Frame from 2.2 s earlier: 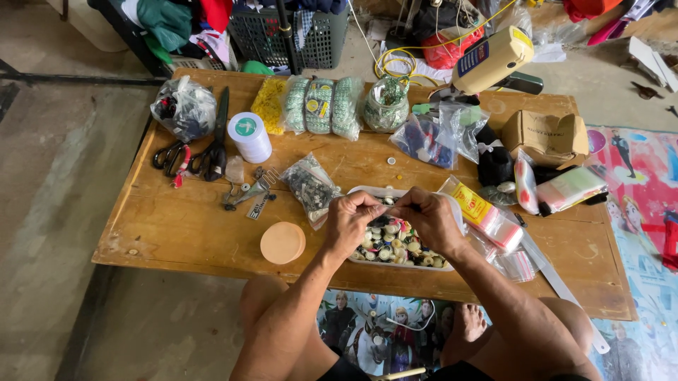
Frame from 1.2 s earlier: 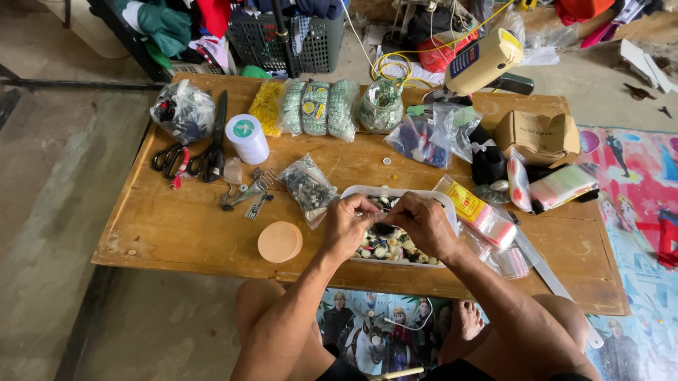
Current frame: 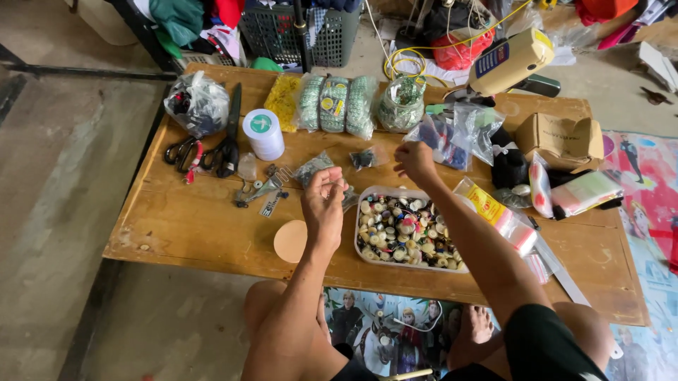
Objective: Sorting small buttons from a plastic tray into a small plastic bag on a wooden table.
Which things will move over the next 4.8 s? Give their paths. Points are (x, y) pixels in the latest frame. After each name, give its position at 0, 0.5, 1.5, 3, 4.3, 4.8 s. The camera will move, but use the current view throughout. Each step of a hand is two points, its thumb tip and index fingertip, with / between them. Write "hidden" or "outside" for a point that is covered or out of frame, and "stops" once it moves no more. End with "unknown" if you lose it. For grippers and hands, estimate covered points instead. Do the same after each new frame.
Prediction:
left hand: (341, 183)/(341, 171) (380, 194)/(387, 191) (395, 238)/(395, 235) (394, 240)/(396, 236) (400, 249)/(401, 239) (399, 237)/(400, 225)
right hand: (397, 154)/(396, 153) (470, 204)/(467, 201) (418, 244)/(406, 242) (427, 256)/(416, 251) (425, 251)/(414, 247) (497, 264)/(502, 255)

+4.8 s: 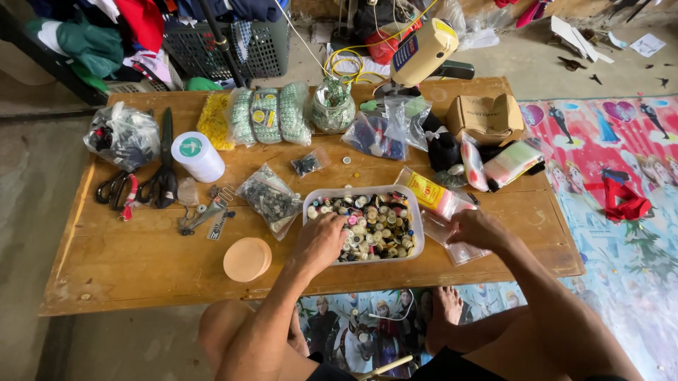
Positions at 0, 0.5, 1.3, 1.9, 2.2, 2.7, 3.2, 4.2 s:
pack of zip bags with yellow label: (436, 197) (436, 197) (432, 195) (419, 179) (379, 156) (365, 170) stops
small clear zip bag: (438, 228) (443, 226) (342, 225) (309, 213) (318, 216) (339, 211) (365, 208) (367, 210)
left hand: (344, 235)/(345, 223) (345, 232)/(346, 220) (342, 220)/(339, 218) (305, 203)/(308, 201) (318, 209)/(321, 204) (330, 207)/(338, 201) (354, 217)/(320, 195) (368, 211)/(371, 210)
right hand: (445, 242)/(449, 232) (449, 237)/(449, 236) (432, 201)/(431, 177) (428, 198)/(425, 178) (392, 174)/(381, 151) (360, 213)/(356, 208) (386, 213)/(391, 214) (377, 211)/(378, 198)

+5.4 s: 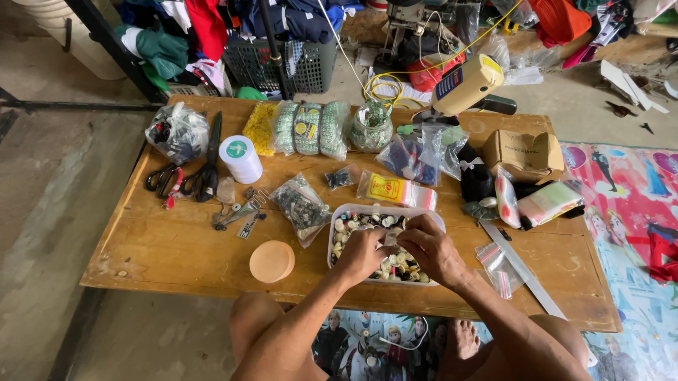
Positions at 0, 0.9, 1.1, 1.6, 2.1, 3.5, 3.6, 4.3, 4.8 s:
small clear zip bag: (389, 239) (389, 239) (389, 241) (391, 239) (389, 239) (354, 215) (342, 208) (339, 215) (333, 219)
left hand: (397, 251)/(395, 245) (395, 258)/(396, 231) (396, 257)/(395, 234) (393, 241)/(392, 227) (393, 247)/(391, 236) (361, 223)/(362, 202) (350, 214)/(347, 193) (352, 225)/(344, 197) (325, 201)/(339, 199)
right hand: (401, 242)/(398, 238) (390, 250)/(380, 244) (397, 248)/(394, 252) (386, 255)/(383, 241) (390, 244)/(397, 244) (386, 227)/(386, 216) (379, 235)/(379, 227) (421, 242)/(416, 218) (360, 253)/(360, 246)

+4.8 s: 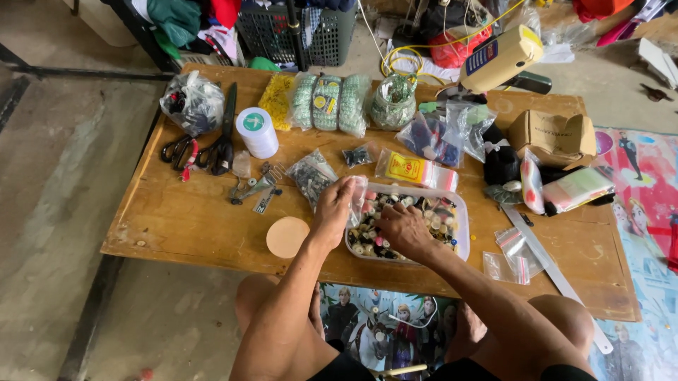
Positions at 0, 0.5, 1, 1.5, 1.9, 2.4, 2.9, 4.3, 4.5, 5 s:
small clear zip bag: (357, 199) (377, 207) (406, 217) (401, 223) (370, 195) (372, 201) (398, 217) (403, 216) stops
left hand: (350, 180)/(364, 178) (388, 208)/(390, 205) (421, 221)/(417, 211) (417, 223)/(417, 211) (376, 194)/(374, 193) (376, 198)/(377, 198) (405, 213)/(406, 212) (417, 218)/(416, 213) (414, 217)/(415, 213) (414, 220)/(414, 205)
right hand: (379, 233)/(379, 227) (417, 214)/(412, 202) (417, 216)/(420, 206) (410, 219)/(407, 212) (381, 235)/(374, 230) (373, 243)/(374, 235) (421, 211)/(418, 201) (414, 214)/(410, 202) (417, 214)/(415, 206) (416, 221)/(419, 215)

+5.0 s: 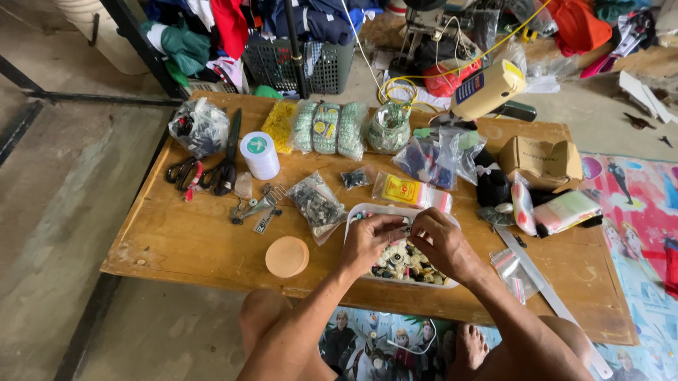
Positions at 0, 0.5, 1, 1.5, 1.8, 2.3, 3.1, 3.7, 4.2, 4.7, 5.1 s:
small clear zip bag: (397, 231) (397, 235) (397, 238) (392, 236) (391, 239) (378, 237) (359, 221) (398, 239) (399, 238) (400, 235) (399, 240)
left hand: (406, 237)/(406, 223) (408, 236)/(409, 228) (406, 236)/(406, 233) (409, 253)/(417, 235) (408, 250)/(413, 238) (395, 256)/(399, 234) (375, 231)/(367, 213) (420, 258)/(404, 235) (409, 249)/(399, 233) (413, 251)/(405, 231) (406, 248)/(406, 236)
right hand: (409, 238)/(411, 232) (407, 237)/(405, 231) (406, 236)/(404, 232) (401, 241)/(400, 236) (394, 242)/(392, 239) (386, 235)/(381, 231) (365, 255)/(366, 250) (418, 234)/(418, 227) (397, 248)/(401, 232) (398, 249)/(398, 244) (397, 258)/(391, 245)

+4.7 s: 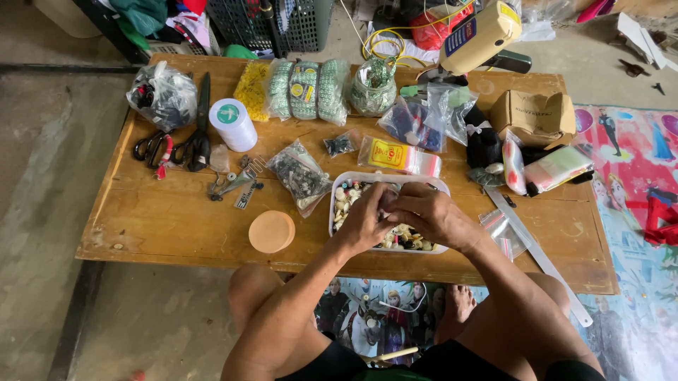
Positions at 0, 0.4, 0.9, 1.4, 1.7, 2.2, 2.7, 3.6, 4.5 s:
small clear zip bag: (389, 202) (387, 208) (388, 209) (384, 203) (363, 193) (362, 197) (383, 206) (353, 190) (359, 197)
left hand: (402, 218)/(394, 197) (395, 215)/(395, 203) (399, 222)/(396, 211) (395, 217)/(394, 197) (382, 206)/(374, 181) (375, 212)/(368, 185) (396, 220)/(392, 193) (364, 204)/(356, 173) (374, 213)/(366, 182)
right hand: (386, 218)/(386, 212) (385, 227)/(379, 214) (394, 226)/(390, 219) (412, 192)/(406, 195) (408, 197)/(399, 188) (396, 209)/(396, 203) (394, 210)/(390, 195) (400, 194)/(402, 195) (396, 189)/(400, 191)

